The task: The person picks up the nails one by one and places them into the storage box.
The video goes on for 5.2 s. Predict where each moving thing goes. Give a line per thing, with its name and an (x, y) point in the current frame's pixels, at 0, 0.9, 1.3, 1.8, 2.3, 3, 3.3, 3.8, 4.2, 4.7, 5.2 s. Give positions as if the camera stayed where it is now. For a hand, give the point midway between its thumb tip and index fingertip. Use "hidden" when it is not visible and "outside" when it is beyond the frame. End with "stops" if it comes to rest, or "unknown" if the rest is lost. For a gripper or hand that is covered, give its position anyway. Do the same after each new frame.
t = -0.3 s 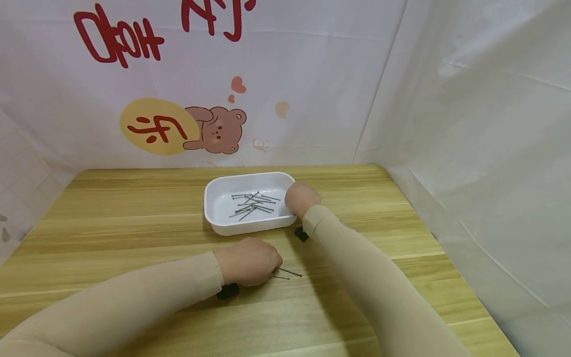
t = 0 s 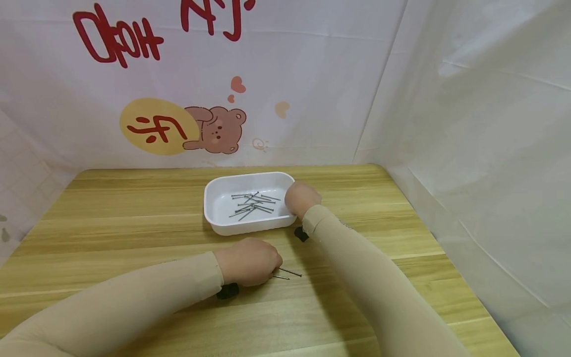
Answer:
left hand: (268, 273) (257, 204) (254, 188) (251, 193) (247, 200) (250, 199) (250, 200) (249, 199) (250, 196) (271, 197) (282, 251)

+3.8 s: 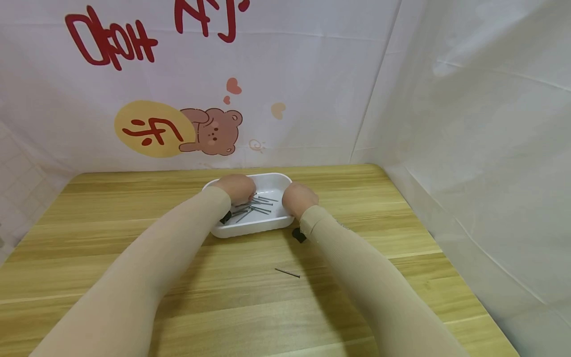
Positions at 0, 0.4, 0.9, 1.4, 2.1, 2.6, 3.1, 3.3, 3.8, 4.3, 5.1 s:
dark gray metal nail: (287, 273) (287, 273) (287, 273) (287, 273) (291, 274) (289, 277) (289, 276) (291, 272) (286, 245) (281, 213) hidden
left hand: (246, 200) (247, 197) (268, 198) (279, 253) (285, 271) (283, 272) (283, 275) (283, 270) (279, 244) (268, 213) (248, 194)

